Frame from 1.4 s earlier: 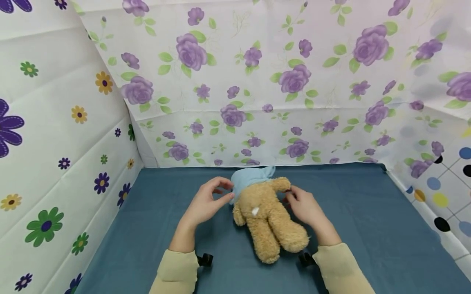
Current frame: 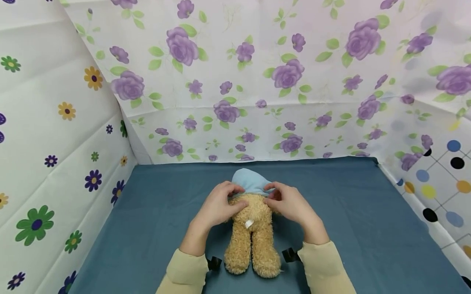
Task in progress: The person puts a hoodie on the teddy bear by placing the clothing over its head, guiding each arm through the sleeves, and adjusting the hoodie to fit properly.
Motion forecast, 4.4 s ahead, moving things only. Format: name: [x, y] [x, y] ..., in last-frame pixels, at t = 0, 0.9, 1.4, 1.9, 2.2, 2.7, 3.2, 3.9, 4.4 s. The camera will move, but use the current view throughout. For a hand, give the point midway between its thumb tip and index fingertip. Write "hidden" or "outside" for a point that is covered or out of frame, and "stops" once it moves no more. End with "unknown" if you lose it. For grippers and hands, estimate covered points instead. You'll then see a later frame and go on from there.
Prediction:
tan teddy bear: [252, 219] [251, 228] [251, 229] [251, 228] [251, 228] [250, 225] [250, 224] [249, 226] [245, 223]
light blue toy hoodie: [252, 182] [248, 189] stops
left hand: [244, 196] [239, 207] [242, 214] [242, 213] [241, 213] [238, 210] [238, 214] stops
right hand: [259, 194] [253, 201] [254, 210] [255, 211] [260, 211] [261, 209] [257, 214] [260, 212] [254, 217]

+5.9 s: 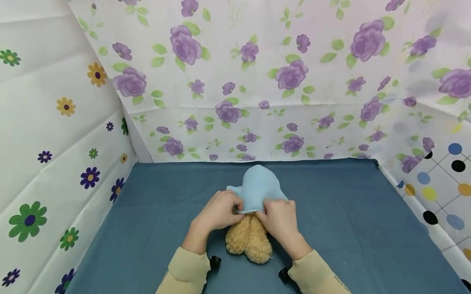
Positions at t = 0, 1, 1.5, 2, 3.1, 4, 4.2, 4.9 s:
left hand: [239, 213] [240, 216] [244, 216] [244, 216] [240, 212] [251, 180] [252, 182] [246, 187]
right hand: [260, 210] [270, 210] [272, 198] [266, 214] [268, 222] [265, 180] [264, 182] [260, 184]

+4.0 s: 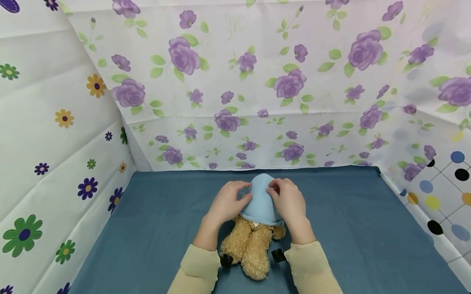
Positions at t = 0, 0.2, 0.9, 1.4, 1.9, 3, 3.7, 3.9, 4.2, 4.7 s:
tan teddy bear: [255, 229] [255, 230] [256, 236] [254, 237] [251, 244] [251, 247] [252, 248] stops
light blue toy hoodie: [261, 202] [262, 202] [258, 207] [255, 208] [251, 215] [250, 217] [250, 218] [250, 218] [249, 219] [250, 222]
left hand: [250, 189] [251, 191] [246, 195] [246, 188] [246, 196] [243, 195] [242, 195] [243, 195] [242, 197] [242, 202]
right hand: [264, 188] [263, 190] [259, 192] [259, 191] [253, 196] [256, 196] [250, 193] [249, 195] [249, 199] [252, 198]

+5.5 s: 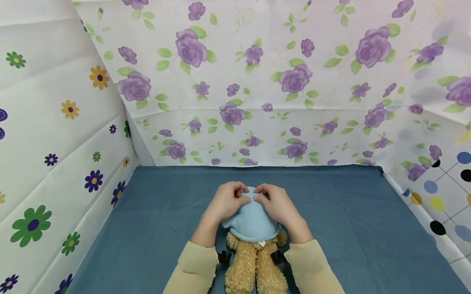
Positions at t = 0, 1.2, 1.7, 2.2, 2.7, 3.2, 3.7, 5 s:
left hand: [247, 194] [247, 202] [246, 197] [245, 197] [243, 204] [242, 203] [244, 207] [245, 198]

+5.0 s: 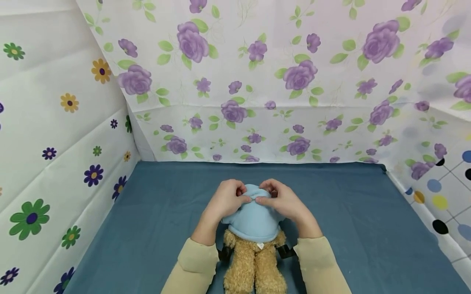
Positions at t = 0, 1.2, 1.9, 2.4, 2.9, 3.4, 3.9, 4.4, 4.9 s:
light blue toy hoodie: [254, 217] [251, 219] [250, 219] [252, 218] [250, 222] [250, 221] [250, 224] [248, 232] [248, 230]
left hand: [246, 196] [245, 195] [246, 196] [245, 193] [245, 196] [244, 198] [239, 204] [235, 218] [239, 216]
right hand: [254, 194] [250, 199] [249, 193] [253, 191] [253, 200] [249, 197] [256, 203] [258, 215] [254, 221]

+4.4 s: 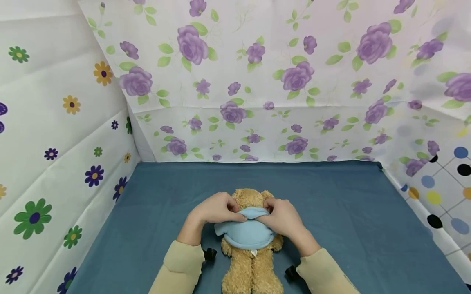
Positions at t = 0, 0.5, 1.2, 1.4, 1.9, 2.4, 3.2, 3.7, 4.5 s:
light blue toy hoodie: [249, 230] [248, 228] [250, 223] [250, 227] [250, 226] [251, 224] [252, 222] stops
left hand: [236, 217] [239, 215] [237, 207] [236, 212] [238, 210] [239, 207] [236, 201] [231, 198] [228, 214]
right hand: [258, 214] [254, 220] [255, 210] [255, 215] [256, 214] [258, 210] [259, 205] [265, 200] [298, 205]

